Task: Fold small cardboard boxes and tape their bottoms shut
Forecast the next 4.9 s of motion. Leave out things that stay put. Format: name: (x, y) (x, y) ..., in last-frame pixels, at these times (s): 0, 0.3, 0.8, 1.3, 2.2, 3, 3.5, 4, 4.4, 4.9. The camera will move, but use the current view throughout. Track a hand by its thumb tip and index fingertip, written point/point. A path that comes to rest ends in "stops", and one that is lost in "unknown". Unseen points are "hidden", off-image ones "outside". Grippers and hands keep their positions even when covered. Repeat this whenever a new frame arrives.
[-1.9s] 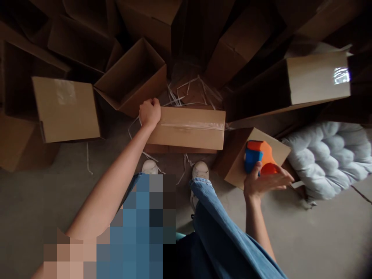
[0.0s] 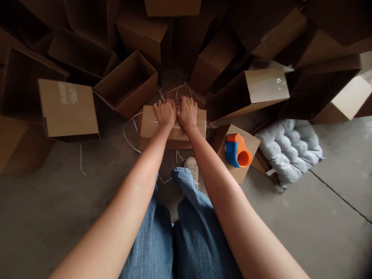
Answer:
left hand: (172, 101)/(172, 104) (172, 101)/(171, 103) (173, 101)/(172, 104) (178, 99)/(171, 105) (162, 100)/(161, 103) (161, 101)/(161, 106) (162, 101)/(161, 106) (162, 101)/(161, 106) (161, 97)/(160, 103) (162, 97)/(160, 100)
right hand: (180, 104)/(179, 102) (180, 101)/(179, 99) (194, 99)/(193, 100) (192, 100)/(191, 105) (192, 102)/(191, 106) (163, 101)/(165, 95) (169, 98)/(171, 95) (169, 99)/(169, 96) (169, 97)/(171, 94) (181, 93)/(180, 89)

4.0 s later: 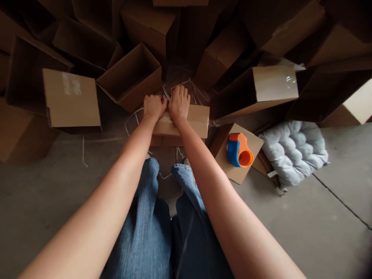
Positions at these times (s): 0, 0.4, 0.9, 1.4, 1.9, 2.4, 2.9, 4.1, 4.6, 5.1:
left hand: (165, 95)/(165, 101) (165, 91)/(163, 97) (166, 91)/(164, 94) (168, 91)/(165, 95) (166, 89)/(165, 95) (165, 90)/(164, 95) (165, 89)/(165, 95) (155, 86)/(155, 89) (152, 86)/(153, 90) unknown
right hand: (173, 94)/(173, 90) (173, 92)/(175, 88) (185, 88)/(185, 83) (199, 84)/(195, 76) (204, 83)/(202, 72) (244, 83)/(238, 74) (244, 90)/(237, 83) (196, 95)/(197, 94) stops

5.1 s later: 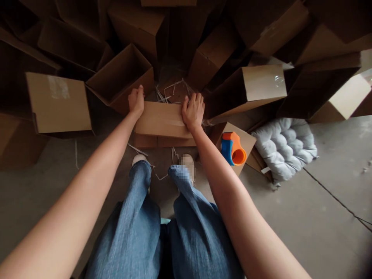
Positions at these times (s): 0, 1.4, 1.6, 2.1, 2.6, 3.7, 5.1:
right hand: (187, 96)/(188, 96) (187, 95)/(188, 96) (187, 95)/(189, 96) (187, 95)/(188, 95) (189, 95)/(189, 94) (193, 100)/(204, 102) (191, 103)/(197, 105)

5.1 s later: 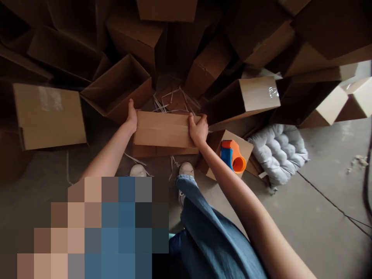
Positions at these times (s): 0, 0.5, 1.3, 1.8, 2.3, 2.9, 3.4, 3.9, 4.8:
small brown cardboard box: (167, 130) (168, 132) (171, 137) (172, 146) stops
left hand: (129, 98)/(144, 108) (133, 104)/(138, 108) (147, 135)/(144, 127) (155, 148)/(143, 135) (155, 147)/(143, 133) (152, 146)/(143, 135) (144, 145)/(143, 134) stops
right hand: (191, 113)/(197, 115) (194, 115)/(199, 116) (196, 139)/(195, 131) (194, 149)/(198, 139) stops

